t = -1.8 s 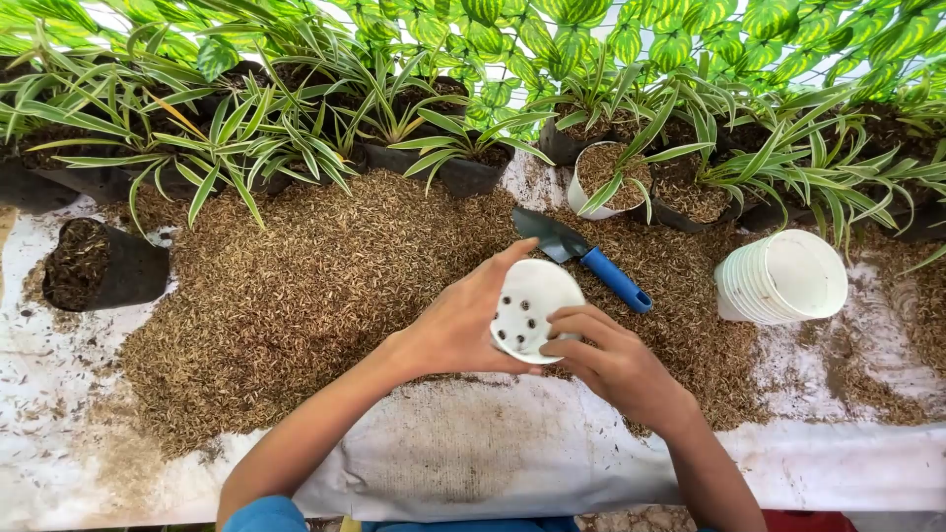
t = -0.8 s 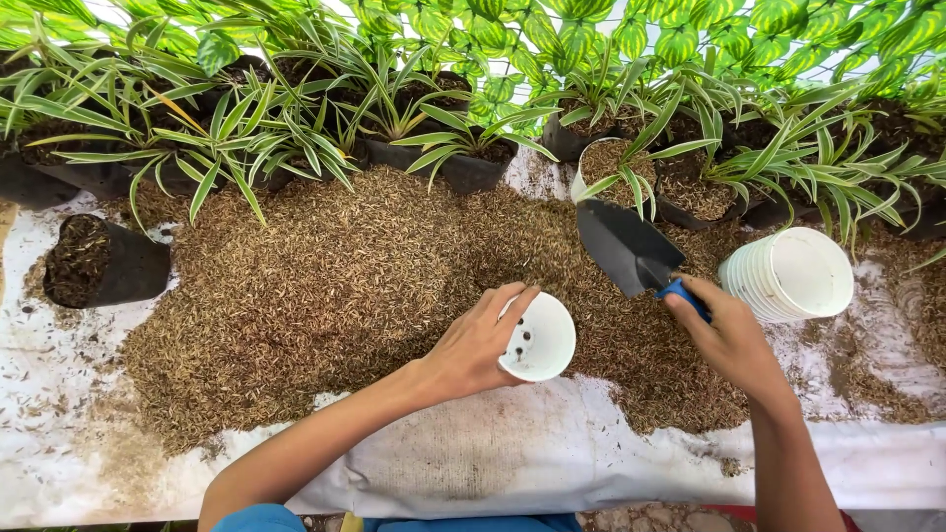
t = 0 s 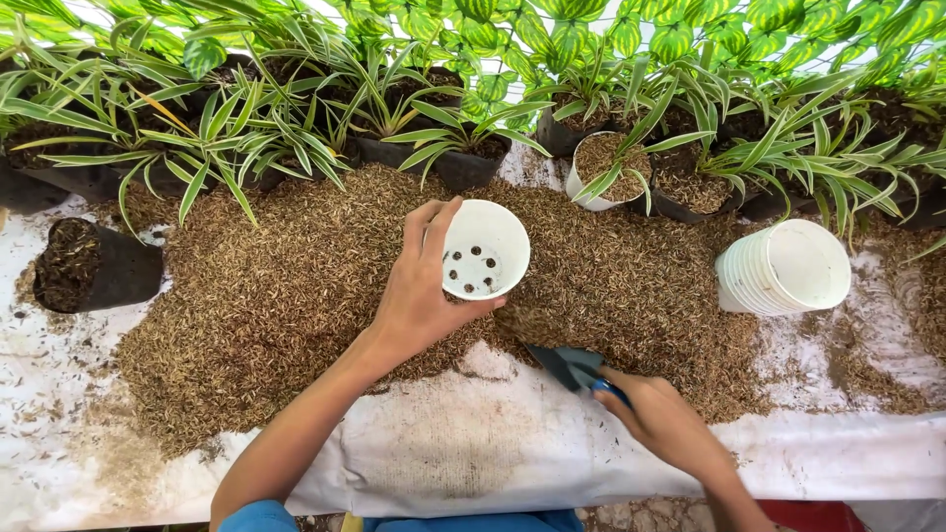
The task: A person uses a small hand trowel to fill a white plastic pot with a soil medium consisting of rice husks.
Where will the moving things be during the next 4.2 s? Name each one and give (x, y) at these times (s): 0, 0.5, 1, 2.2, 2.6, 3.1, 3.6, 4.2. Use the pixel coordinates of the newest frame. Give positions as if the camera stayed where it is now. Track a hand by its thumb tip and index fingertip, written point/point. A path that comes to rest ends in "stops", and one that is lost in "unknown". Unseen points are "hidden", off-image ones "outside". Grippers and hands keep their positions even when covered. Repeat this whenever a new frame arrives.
white plastic pot with drainage holes: (482, 250) (480, 254) (469, 243) (526, 269) (523, 268) (525, 268) (527, 268) (530, 278)
hand trowel with blue handle: (584, 375) (632, 314) (553, 361) (705, 300) (699, 261) (672, 245) (652, 247) (611, 244)
left hand: (502, 302)/(457, 202) (501, 306)/(460, 207) (494, 292)/(440, 198) (530, 313)/(513, 229) (524, 314)/(510, 228) (525, 314)/(514, 228) (523, 312)/(513, 224) (546, 319)/(508, 222)
right hand: (595, 394)/(592, 383) (646, 347)/(615, 341) (572, 391)/(573, 384) (722, 335)/(737, 297) (736, 285)/(731, 249) (674, 252)/(686, 231) (656, 254)/(659, 241) (617, 253)/(629, 221)

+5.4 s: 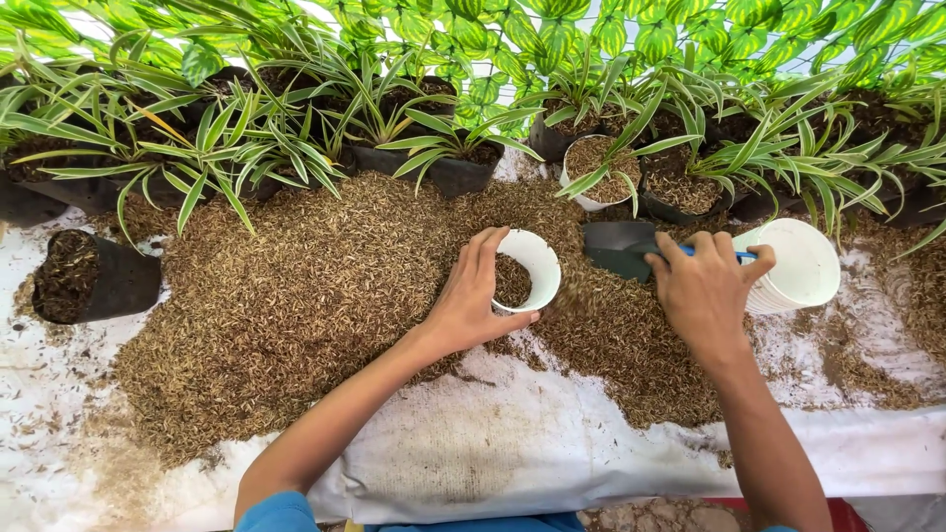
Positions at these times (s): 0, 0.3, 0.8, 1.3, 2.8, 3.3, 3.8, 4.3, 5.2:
hand trowel with blue handle: (639, 250) (636, 244) (642, 252) (607, 243) (621, 236) (604, 240) (633, 247) (583, 254) (624, 250)
left hand: (537, 318)/(506, 230) (534, 317)/(508, 227) (527, 320)/(508, 230) (525, 318)/(506, 225) (533, 318)/(513, 228) (516, 318)/(521, 234) (521, 321)/(515, 234) (534, 320)/(509, 228) (505, 321)/(520, 236)
right hand: (648, 259)/(659, 233) (652, 249)/(657, 239) (651, 258)/(657, 241) (624, 244)/(631, 223) (641, 249)/(649, 235) (616, 253)/(623, 244) (648, 255)/(651, 244) (600, 268)/(617, 248) (645, 259)/(649, 250)

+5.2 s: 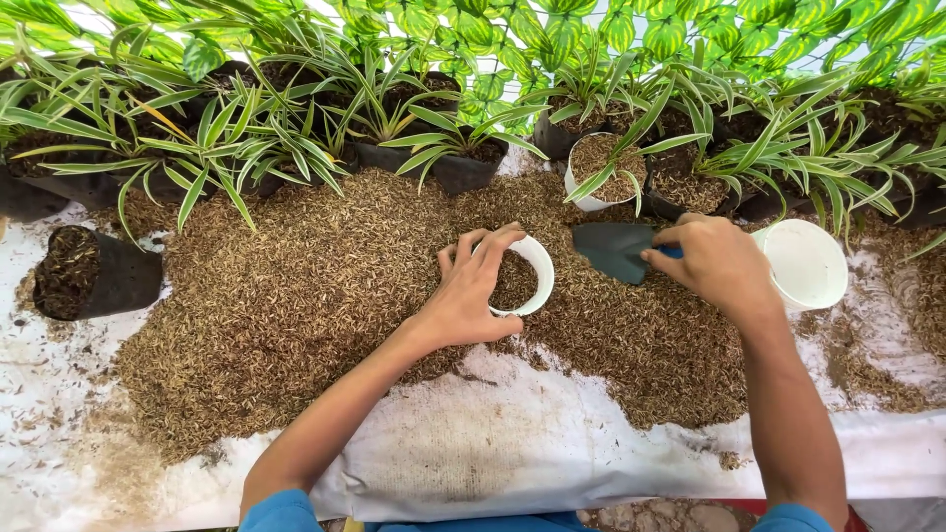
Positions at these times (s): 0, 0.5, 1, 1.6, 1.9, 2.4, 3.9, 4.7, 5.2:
white plastic pot with drainage holes: (517, 275) (518, 275) (522, 275) (527, 252) stops
hand trowel with blue handle: (628, 250) (613, 247) (607, 243) (595, 220) (653, 198) (584, 252) (584, 231) (590, 237) (579, 239)
left hand: (508, 321)/(523, 235) (523, 324)/(518, 227) (521, 317)/(511, 218) (534, 307)/(506, 184) (529, 299)/(509, 191) (524, 301)/(518, 198) (527, 307)/(524, 205) (514, 302)/(525, 212) (524, 306)/(523, 206)
right hand: (650, 259)/(654, 250) (627, 248)/(629, 242) (629, 253)/(639, 237) (618, 233)/(613, 211) (642, 202)/(644, 187) (581, 235)/(586, 265) (577, 229)/(579, 260) (581, 223)/(595, 260) (578, 227)/(592, 269)

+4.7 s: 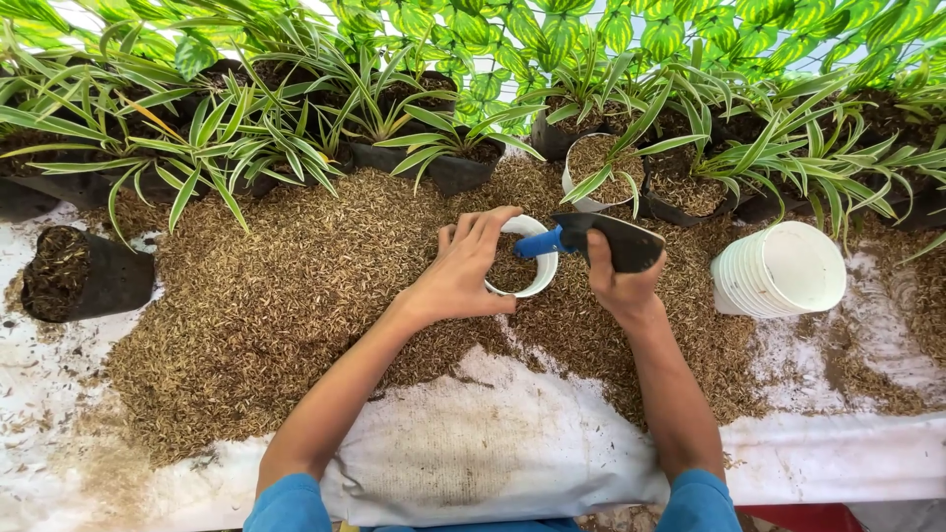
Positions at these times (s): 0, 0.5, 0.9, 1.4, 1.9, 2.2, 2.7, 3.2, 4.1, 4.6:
hand trowel with blue handle: (587, 239) (576, 242) (575, 241) (569, 247) (567, 238) (565, 252) (581, 242) (564, 243) (566, 243) (572, 248)
left hand: (509, 305)/(521, 214) (520, 309)/(519, 208) (517, 310)/(519, 208) (504, 307)/(510, 201) (509, 309)/(511, 203) (510, 314)/(513, 206) (502, 311)/(510, 207) (510, 308)/(506, 196) stops
right hand: (577, 225)/(591, 262) (575, 230)/(588, 272) (574, 233)/(583, 268) (571, 246)/(565, 251) (566, 230)/(570, 257) (567, 253)/(559, 261) (584, 238)/(586, 268) (561, 238)/(559, 261) (568, 240)/(560, 251) (576, 241)/(565, 251)

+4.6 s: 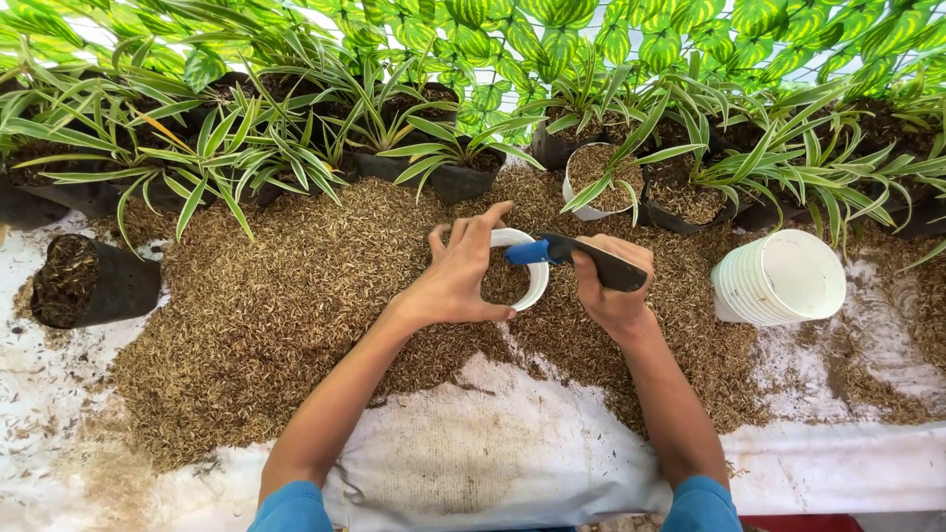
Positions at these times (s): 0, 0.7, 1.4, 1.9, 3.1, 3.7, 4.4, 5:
white plastic pot with drainage holes: (511, 270) (509, 268) (511, 272) (510, 270) (497, 230) (491, 228) (495, 235) (502, 245)
hand trowel with blue handle: (572, 254) (564, 246) (550, 258) (603, 247) (608, 329) (561, 362) (657, 413) (612, 345)
left hand: (504, 317)/(507, 207) (499, 321)/(516, 218) (506, 317)/(513, 218) (504, 316)/(512, 215) (511, 280)/(474, 167) (507, 278)/(470, 165) (506, 284)/(477, 172) (509, 297)/(493, 182)
right hand: (576, 247)/(565, 257) (563, 242)/(559, 255) (525, 261)/(538, 248) (614, 262)/(606, 240) (637, 372)/(620, 381) (590, 398)/(580, 359) (699, 440)/(668, 413) (637, 370)/(620, 338)

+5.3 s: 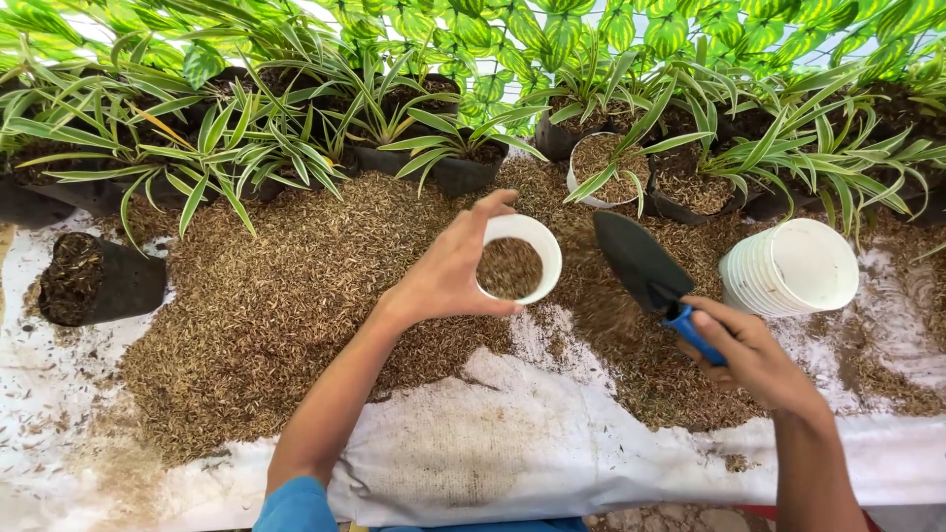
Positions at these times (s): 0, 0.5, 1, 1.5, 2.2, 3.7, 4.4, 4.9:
white plastic pot with drainage holes: (516, 260) (531, 285) (523, 279) (527, 276) stops
hand trowel with blue handle: (661, 287) (734, 276) (695, 238) (667, 234) (663, 240) (643, 240) (641, 238) (614, 241)
left hand: (517, 315)/(513, 196) (529, 336)/(540, 231) (524, 330)/(532, 221) (529, 325)/(534, 222) (537, 323)/(534, 227) (540, 325)/(532, 224) (540, 326)/(536, 221) (543, 330)/(528, 220)
right hand: (696, 322)/(663, 300) (765, 306)/(780, 272) (733, 251)/(719, 223) (679, 231)/(687, 221) (681, 235)/(690, 231) (652, 240)/(671, 235) (652, 237)/(661, 237) (630, 235)/(655, 228)

